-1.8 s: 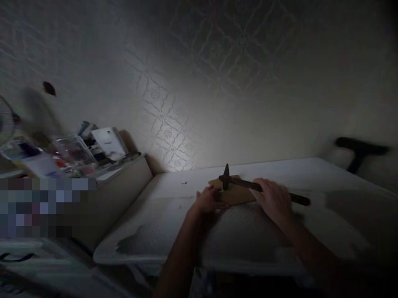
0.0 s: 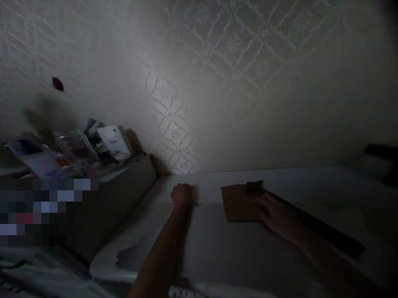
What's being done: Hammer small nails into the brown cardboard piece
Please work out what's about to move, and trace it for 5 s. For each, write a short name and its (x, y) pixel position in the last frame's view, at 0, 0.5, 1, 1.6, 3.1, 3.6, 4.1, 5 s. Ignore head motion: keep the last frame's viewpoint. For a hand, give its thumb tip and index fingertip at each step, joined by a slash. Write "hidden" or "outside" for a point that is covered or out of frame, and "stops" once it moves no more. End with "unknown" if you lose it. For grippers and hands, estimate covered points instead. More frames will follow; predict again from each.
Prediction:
dark claw hammer: (295, 212) (295, 212) (295, 212) (295, 212) (292, 202) (281, 201) stops
left hand: (190, 188)/(189, 189) (187, 189)/(186, 190) (231, 185)/(232, 187) (240, 199)/(240, 199) (245, 223)/(232, 194) (241, 219)/(231, 197) stops
right hand: (258, 208)/(253, 205) (258, 208)/(252, 205) (257, 208)/(252, 205) (258, 208)/(253, 206) (280, 199)/(283, 196) (271, 200)/(270, 195) stops

